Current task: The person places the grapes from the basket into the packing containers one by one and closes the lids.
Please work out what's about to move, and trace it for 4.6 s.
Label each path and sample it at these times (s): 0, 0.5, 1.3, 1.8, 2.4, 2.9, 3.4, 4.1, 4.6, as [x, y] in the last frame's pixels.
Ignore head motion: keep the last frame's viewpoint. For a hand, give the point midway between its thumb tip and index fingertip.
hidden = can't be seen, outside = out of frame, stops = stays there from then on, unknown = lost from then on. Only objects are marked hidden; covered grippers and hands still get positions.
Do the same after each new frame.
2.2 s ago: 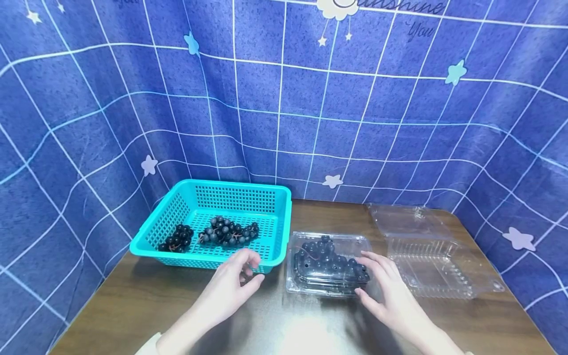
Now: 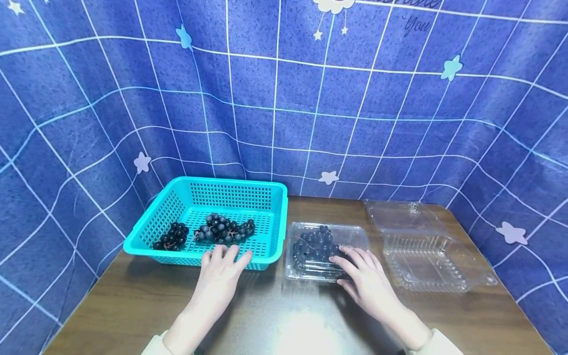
closed clear clamshell container of grapes: [328, 251] [327, 240] [325, 225] [323, 217] [323, 211] stops
right hand: [328, 270] [327, 257] [323, 239] [321, 229] [321, 221] [321, 218] [321, 218] [338, 201] [364, 195]

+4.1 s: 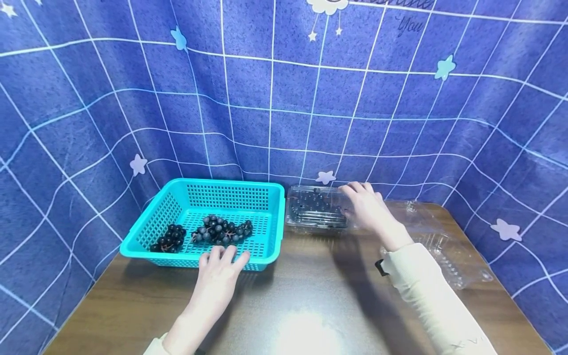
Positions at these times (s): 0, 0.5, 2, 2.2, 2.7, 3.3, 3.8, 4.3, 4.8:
open clear clamshell container: [423, 243] [423, 243] [423, 243] [423, 243] [423, 243] [423, 243] [415, 245] [414, 244] [410, 245]
left hand: [234, 261] [234, 261] [233, 261] [234, 261] [234, 261] [234, 261] [233, 261] [233, 258] [219, 237]
right hand: [334, 201] [360, 194] [435, 216] [444, 223] [457, 241] [469, 259] [467, 266] [458, 267] [457, 269]

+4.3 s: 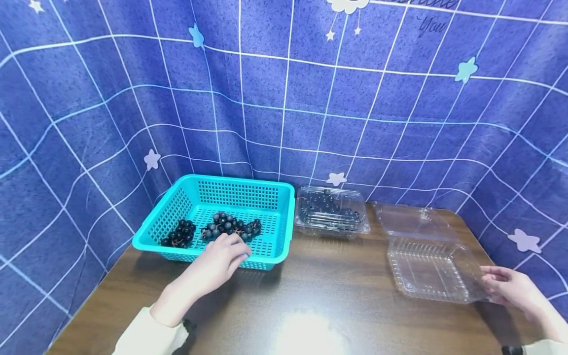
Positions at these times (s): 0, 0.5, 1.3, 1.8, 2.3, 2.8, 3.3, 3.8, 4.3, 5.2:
open clear clamshell container: [428, 251] [425, 252] [419, 251] [421, 250] [411, 237] [383, 238] [366, 244] [355, 250] [346, 250] [338, 251]
large bunch of dark grapes: [231, 227] [231, 227] [231, 227] [237, 230] [237, 230] [238, 231] [237, 233] [235, 231] [241, 227] [268, 216]
left hand: [242, 256] [229, 234] [224, 224] [224, 229] [224, 229] [225, 229] [223, 230] [221, 225] [226, 221] [249, 208]
right hand: [473, 276] [472, 278] [466, 281] [472, 278] [464, 265] [435, 265] [416, 274] [402, 282] [388, 285] [377, 282]

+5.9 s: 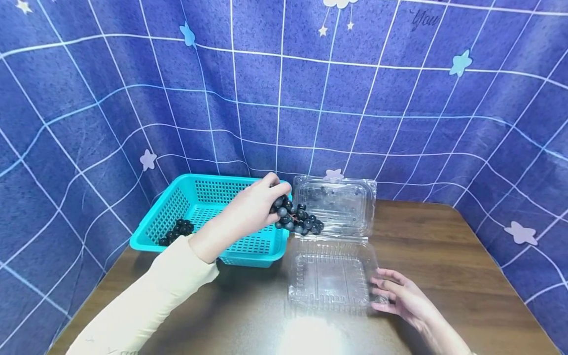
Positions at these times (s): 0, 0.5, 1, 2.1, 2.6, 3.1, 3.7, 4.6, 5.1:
large bunch of dark grapes: [296, 218] [322, 227] [339, 243] [338, 276] [331, 283] [325, 284] [324, 284] [321, 278] [321, 278]
left hand: [278, 204] [306, 213] [322, 227] [325, 260] [316, 269] [312, 274] [307, 282] [292, 258] [270, 234]

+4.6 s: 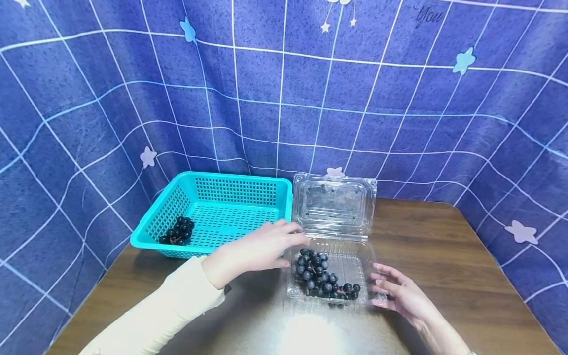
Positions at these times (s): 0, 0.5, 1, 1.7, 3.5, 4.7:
left hand: [293, 256] [271, 232] [243, 218] [206, 219] unknown

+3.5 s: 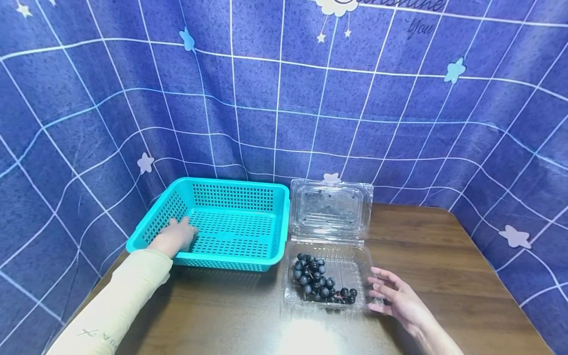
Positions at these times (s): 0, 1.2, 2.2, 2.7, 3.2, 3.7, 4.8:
small bunch of dark grapes: hidden [184, 231] [208, 220] [223, 215] [246, 212] [270, 214] [320, 230]

